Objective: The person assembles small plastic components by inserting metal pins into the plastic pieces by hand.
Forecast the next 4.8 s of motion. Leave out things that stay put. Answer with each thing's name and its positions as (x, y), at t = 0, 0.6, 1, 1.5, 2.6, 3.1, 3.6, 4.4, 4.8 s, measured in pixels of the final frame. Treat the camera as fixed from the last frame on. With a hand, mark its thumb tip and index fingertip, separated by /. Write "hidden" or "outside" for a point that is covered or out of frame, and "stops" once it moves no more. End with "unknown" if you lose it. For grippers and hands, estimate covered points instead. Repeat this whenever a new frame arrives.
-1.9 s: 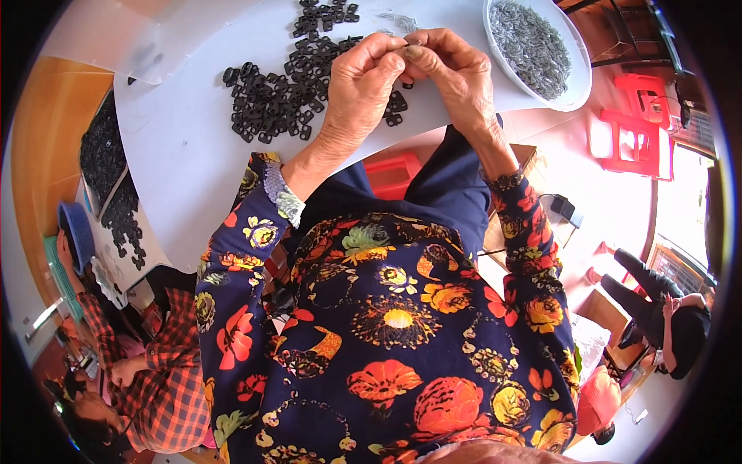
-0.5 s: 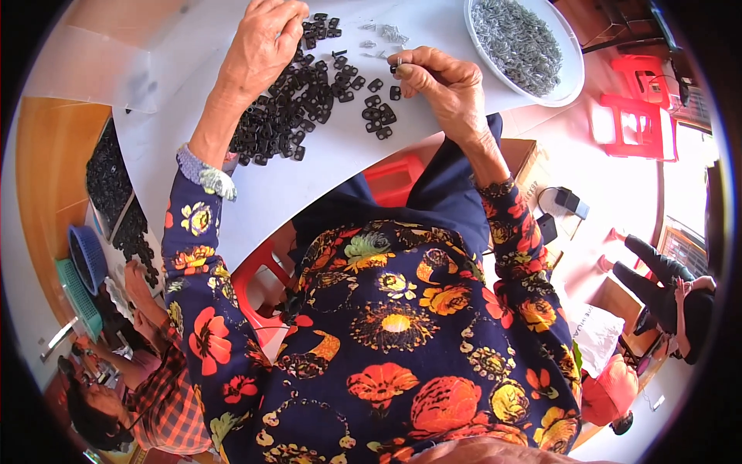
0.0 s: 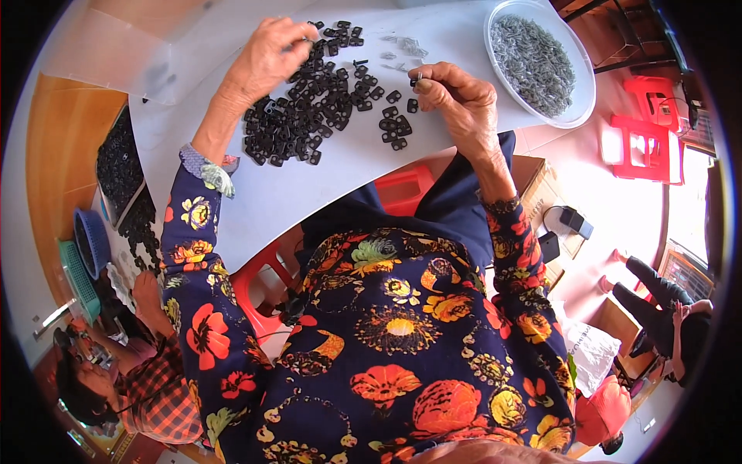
small black plastic piece with metal pin: (414, 80) (417, 80) (416, 79) (417, 79) (424, 73) (428, 74) (425, 73) (429, 76) (422, 79)
black plastic buckle piece: hidden hidden hidden hidden hidden hidden hidden (246, 98) (305, 68)
left hand: (300, 39)/(308, 29) (319, 43)/(321, 35) (306, 46)/(311, 33) (355, 92)/(365, 80) (370, 113)/(382, 100) (285, 50)/(287, 42) (283, 53)/(285, 43) (258, 97)/(257, 86) (295, 64)/(305, 71)
right hand: (421, 82)/(412, 76) (423, 82)/(414, 75) (421, 81)/(414, 72) (425, 80)/(415, 71) (431, 72)/(422, 65) (435, 74)/(427, 66) (430, 75)/(421, 68) stops

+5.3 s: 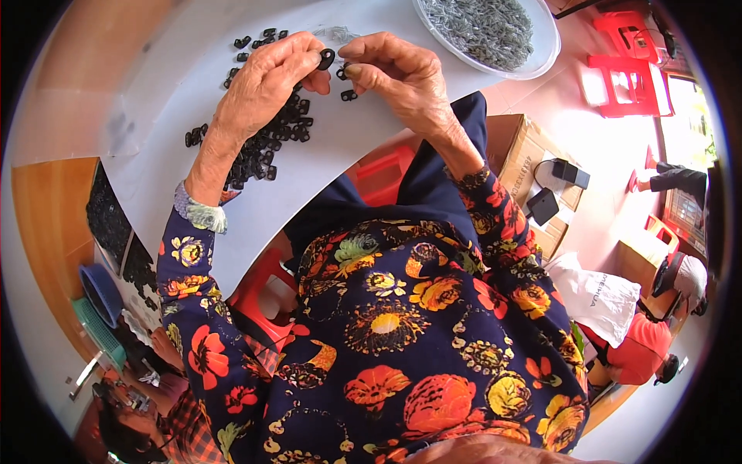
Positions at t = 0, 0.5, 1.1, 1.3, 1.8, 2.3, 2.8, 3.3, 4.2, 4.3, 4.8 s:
black plastic buckle piece: (326, 59) (339, 56) (347, 49) (348, 51) (347, 48) (350, 56) (347, 70) (350, 75) (319, 22) hidden hidden
left hand: (317, 50)/(322, 63) (330, 48)/(328, 60) (339, 39)/(338, 57) (341, 43)/(335, 67) (341, 43)/(337, 64) (339, 42)/(335, 59) (339, 61)/(336, 70) (346, 68)/(333, 87) (302, 20)/(295, 43) outside (182, 104)/(182, 102)
right hand: (353, 69)/(344, 55) (355, 67)/(348, 45) (354, 60)/(348, 39) (356, 62)/(350, 38) (360, 59)/(354, 37) (345, 73)/(344, 47) (340, 88)/(349, 61) (347, 91)/(352, 73) (368, 68)/(356, 61) (368, 64)/(354, 57) (371, 61)/(359, 57)

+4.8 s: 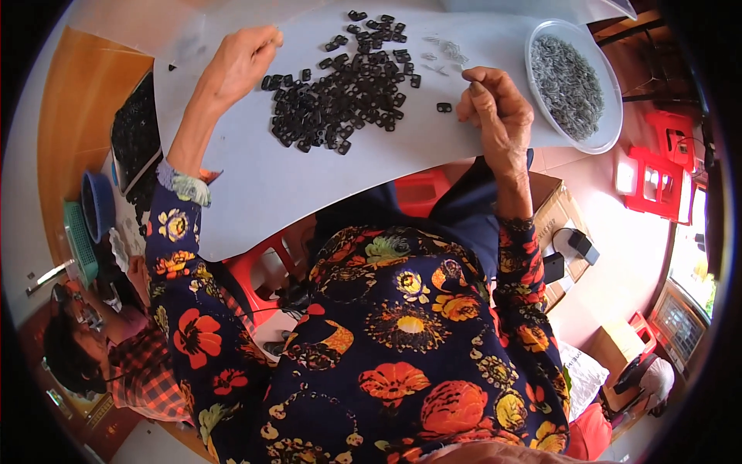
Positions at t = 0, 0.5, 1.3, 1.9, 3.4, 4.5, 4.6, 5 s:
black plastic buckle piece: (267, 82) (270, 64) hidden hidden hidden hidden hidden hidden
left hand: (273, 45)/(272, 44) (272, 69)/(277, 61) (418, 26)/(418, 24) (418, 28)/(426, 24) (449, 71)/(459, 81) (386, 72)/(390, 65) (393, 106)/(403, 93) (358, 57)/(366, 51)
right hand: (475, 86)/(465, 78) (479, 85)/(469, 77) (466, 88)/(456, 80) (466, 90)/(456, 81) (460, 88)/(456, 70) (475, 81)/(474, 78) (474, 80)/(474, 74) (466, 84)/(464, 74)

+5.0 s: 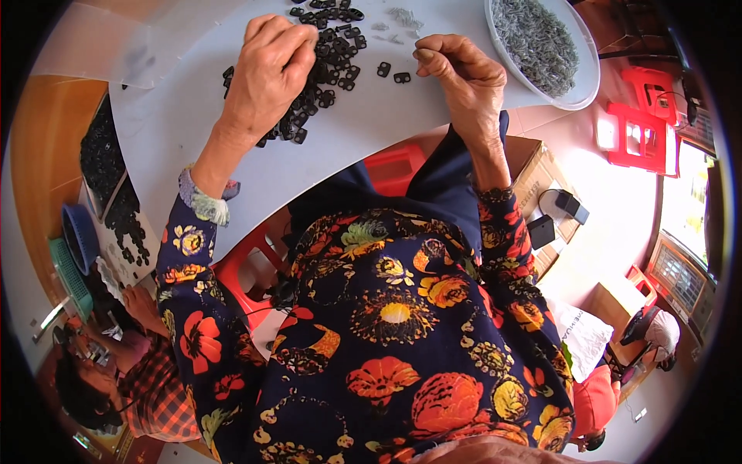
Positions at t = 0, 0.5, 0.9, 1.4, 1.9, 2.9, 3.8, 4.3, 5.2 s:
small metal pin: (416, 51) (416, 48) (412, 49) (405, 46) (402, 45) (399, 46) (417, 48) stops
small black plastic piece: hidden hidden hidden hidden hidden (392, 47) (402, 53) (419, 56) (416, 54)
left hand: (303, 43)/(310, 35) (331, 21)/(344, 11) (349, 39)/(362, 24) (357, 43)/(361, 34) (352, 42)/(362, 34) (390, 57)/(393, 43) (398, 57)/(401, 51) (416, 59)/(421, 59) (411, 59)/(411, 58)
right hand: (422, 53)/(419, 43) (422, 53)/(419, 36) (419, 56)/(419, 37) (414, 56)/(411, 43) (412, 56)/(411, 45) (407, 62)/(407, 50) (428, 46)/(425, 33) stops

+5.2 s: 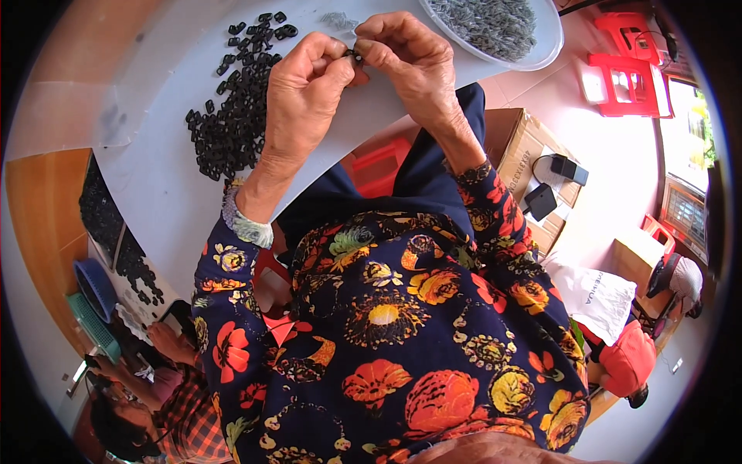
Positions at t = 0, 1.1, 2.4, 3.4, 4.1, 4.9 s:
left hand: (350, 62)/(351, 60) (350, 63)/(353, 57) (323, 38)/(326, 34) (323, 32)/(336, 33) (349, 26)/(349, 32) (342, 31)/(340, 45)
right hand: (367, 44)/(361, 29) (361, 47)/(355, 51) (362, 51)/(363, 47) (361, 49)/(353, 36) (366, 44)/(363, 29) (363, 45)/(354, 25)

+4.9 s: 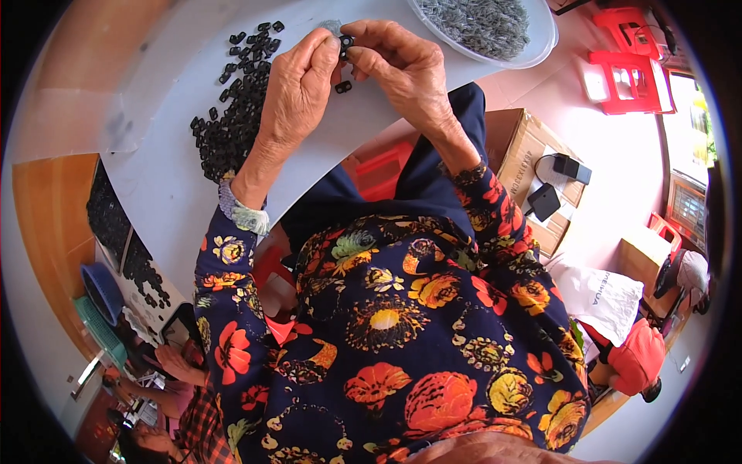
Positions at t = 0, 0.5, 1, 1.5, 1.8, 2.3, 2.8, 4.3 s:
black plastic buckle piece: (345, 44) (344, 45) (342, 61) (345, 71) (350, 75) (342, 78) hidden hidden
left hand: (336, 38)/(336, 52) (338, 42)/(337, 58) (335, 49)/(328, 66) (335, 60)/(330, 73) (342, 65)/(335, 78) (323, 66)/(318, 78) unknown
right hand: (358, 51)/(349, 32) (357, 53)/(350, 29) (335, 81)/(340, 51) (339, 86)/(347, 63) (344, 90)/(351, 70) (339, 91)/(347, 70) (350, 63)/(346, 46) (365, 65)/(358, 53)

